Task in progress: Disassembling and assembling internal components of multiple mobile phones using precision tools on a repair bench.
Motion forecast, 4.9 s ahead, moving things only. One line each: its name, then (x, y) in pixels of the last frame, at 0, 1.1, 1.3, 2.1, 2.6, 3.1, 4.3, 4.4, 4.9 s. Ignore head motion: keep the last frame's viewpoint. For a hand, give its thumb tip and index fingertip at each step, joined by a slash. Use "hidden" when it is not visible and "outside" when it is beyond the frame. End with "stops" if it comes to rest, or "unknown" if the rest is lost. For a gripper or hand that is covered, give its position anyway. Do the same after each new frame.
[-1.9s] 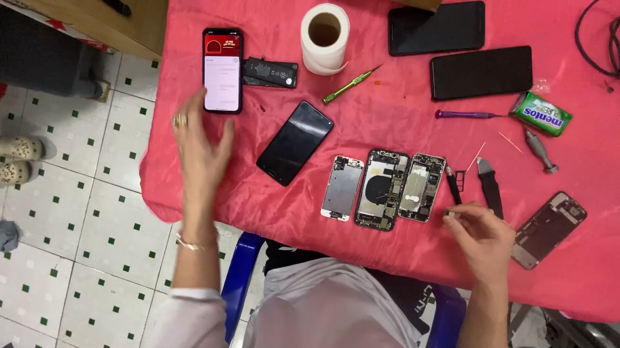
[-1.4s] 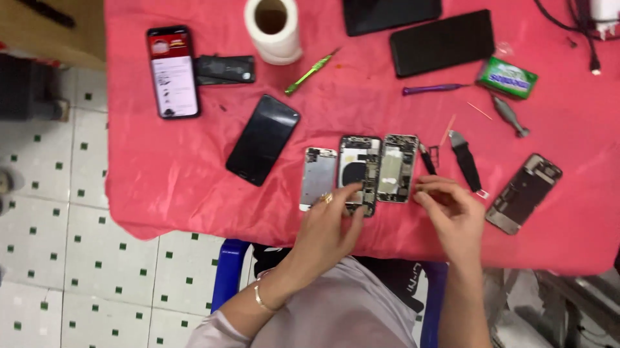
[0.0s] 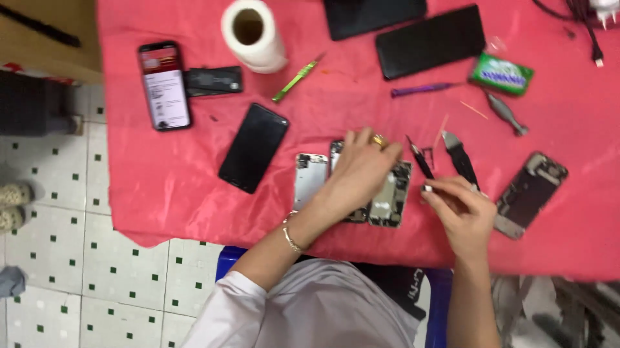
small white opened phone chassis: (389, 194) (390, 197) (391, 197) (393, 202) (373, 220) (376, 233) (373, 243) stops
tiny phone camera module: (427, 189) (409, 213) (408, 223) (413, 236) (446, 233) (434, 237) (430, 222) (423, 221) (404, 215)
left hand: (383, 166)/(396, 155) (381, 169)/(379, 163) (387, 172)/(383, 166) (405, 193)/(410, 170) (382, 206)/(395, 178) (387, 217)/(405, 193) (380, 226)/(398, 201) (381, 225)/(398, 202) (376, 224)/(393, 202)
right hand: (422, 192)/(428, 183) (406, 219)/(412, 208) (405, 223)/(410, 214) (410, 240)/(409, 231) (444, 235)/(450, 230) (429, 237)/(439, 231) (428, 220)/(439, 218) (419, 219)/(431, 216) (406, 215)/(414, 216)

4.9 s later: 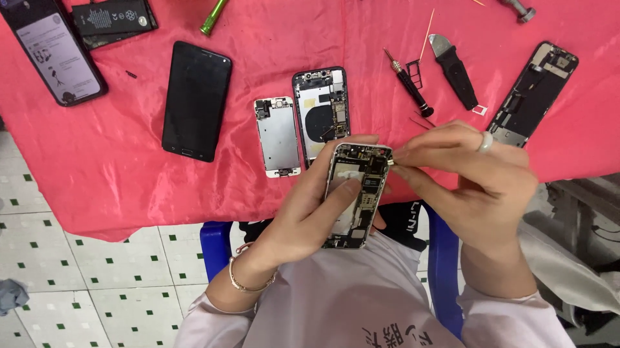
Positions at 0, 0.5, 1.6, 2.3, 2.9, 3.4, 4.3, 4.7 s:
tiny phone camera module: (390, 159) (382, 161) (373, 155) (375, 155) (379, 159) (376, 157) (372, 161) (372, 162)
left hand: (357, 178)/(374, 144) (353, 184)/(372, 146) (348, 183)/(366, 143) (350, 178)/(367, 143) (353, 181)/(370, 148) (353, 179)/(369, 145) (349, 185)/(362, 147) (348, 185)/(361, 152)
right hand: (393, 159)/(403, 158) (385, 157)/(389, 157) (375, 152)/(381, 152) (376, 161)/(379, 150) (382, 164)/(382, 149) (378, 159)/(379, 142) (373, 167)/(377, 149) (374, 164)/(375, 152)

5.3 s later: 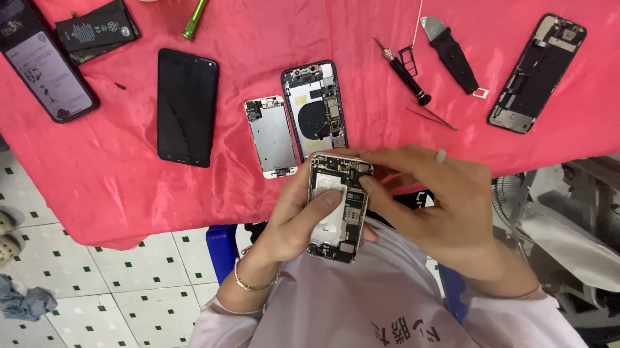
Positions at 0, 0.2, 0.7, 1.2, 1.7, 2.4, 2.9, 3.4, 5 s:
small white opened phone chassis: (339, 208) (341, 206) (343, 205) (342, 202) (341, 204) (339, 198) (343, 182) (355, 178) (358, 176)
left hand: (340, 192)/(354, 157) (341, 192)/(354, 157) (340, 197)/(348, 151) (338, 195)/(346, 151) (339, 195)/(347, 154) (334, 192)/(339, 153) (71, 134)/(89, 137) (58, 63)/outside (49, 34)/outside
right hand: (365, 175)/(363, 155) (366, 174)/(364, 154) (373, 171)/(370, 153) (364, 168)/(362, 150) (364, 171)/(364, 152) (355, 169)/(352, 154) (357, 149)/(351, 131) (369, 147)/(360, 125) (377, 162)/(369, 128)

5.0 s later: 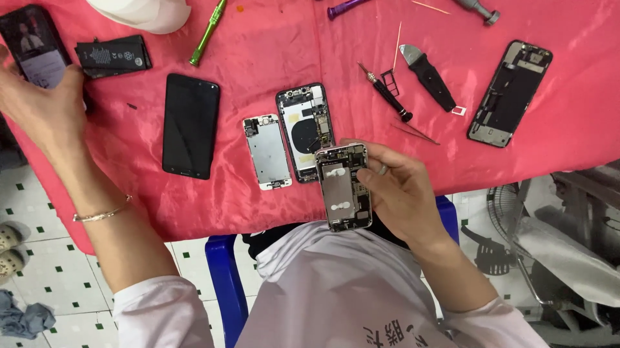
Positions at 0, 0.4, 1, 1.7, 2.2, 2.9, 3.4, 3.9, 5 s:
small white opened phone chassis: (344, 188) (341, 208) (342, 258) outside (381, 326) (356, 311) (337, 295) (314, 269) (297, 210)
left hand: (75, 65)/(29, 55) (44, 98)/(5, 84) (323, 226)/(334, 207) (350, 316)/(355, 302) (335, 305)/(330, 293) (325, 299)/(325, 274) (313, 286)/(318, 271) (298, 258)/(298, 248) (296, 202)/(295, 195)
right hand: (361, 175)/(353, 144) (351, 188)/(336, 159) (334, 231)/(327, 168) (361, 329)/(350, 268) (394, 328)/(392, 291) (377, 313)/(374, 286) (355, 301)/(351, 281) (332, 275)/(325, 258) (314, 219)/(311, 206)

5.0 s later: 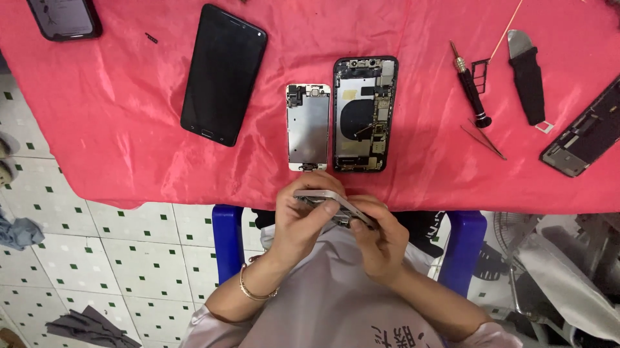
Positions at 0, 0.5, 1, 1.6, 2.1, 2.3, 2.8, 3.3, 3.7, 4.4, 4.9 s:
small white opened phone chassis: (336, 208) (359, 209) (396, 193) (435, 137) (453, 184) (439, 186) (427, 185) (439, 207) (454, 157) (444, 168) (444, 168)
black precision screwdriver: (470, 86) (470, 86) (470, 86) (470, 86) (470, 86) (470, 86) (470, 86) (470, 86) (470, 86) (470, 86) (451, 104)
left hand: (342, 203)/(340, 193) (370, 203)/(365, 192) (379, 206)/(368, 157) (342, 188)/(349, 165) (420, 168)/(421, 145) (426, 158)/(437, 136) (421, 165)/(426, 140) (414, 179)/(417, 147) (361, 150)/(362, 126) (350, 86)/(342, 67) (345, 95)/(331, 70)
right hand: (351, 219)/(349, 203) (371, 215)/(365, 207) (405, 203)/(414, 183) (426, 164)/(455, 130) (433, 184)/(450, 157) (426, 187)/(439, 159) (418, 190)/(430, 163) (424, 212)/(440, 182) (439, 165)/(458, 142) (474, 123)/(492, 105) (464, 124)/(458, 107)

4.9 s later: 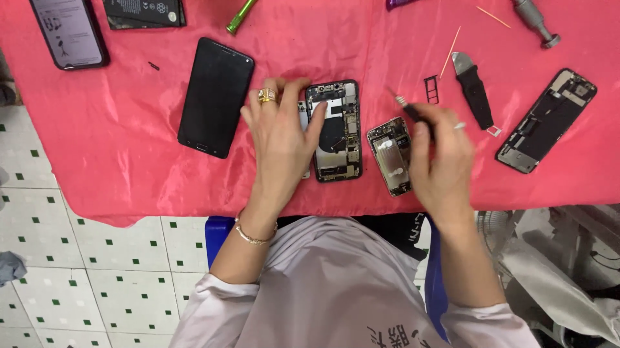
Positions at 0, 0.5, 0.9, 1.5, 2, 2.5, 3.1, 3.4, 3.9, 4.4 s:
black opened phone chassis with round coil: (334, 130) (345, 145) (348, 154) (347, 154) (349, 159) (349, 159) (343, 155) (342, 154) (341, 152) (338, 151)
black precision screwdriver: (413, 112) (382, 156) (380, 166) (373, 161) (382, 169) (384, 163) (374, 153) (373, 151) (367, 154) (364, 155)
left hand: (321, 106)/(308, 86) (326, 121)/(323, 99) (333, 142)/(326, 120) (334, 140)/(326, 118) (342, 149)/(330, 128) (339, 148)/(331, 129) (335, 144)/(326, 120) (333, 143)/(322, 118) (330, 140)/(320, 118) (327, 140)/(317, 115)
right hand: (420, 124)/(414, 111) (379, 162)/(378, 144) (376, 167)/(372, 152) (373, 163)/(366, 147) (376, 168)/(371, 151) (372, 160)/(366, 153) (359, 157)/(365, 136) (361, 154)/(364, 136) (359, 154)/(356, 141) (358, 153)/(356, 142)

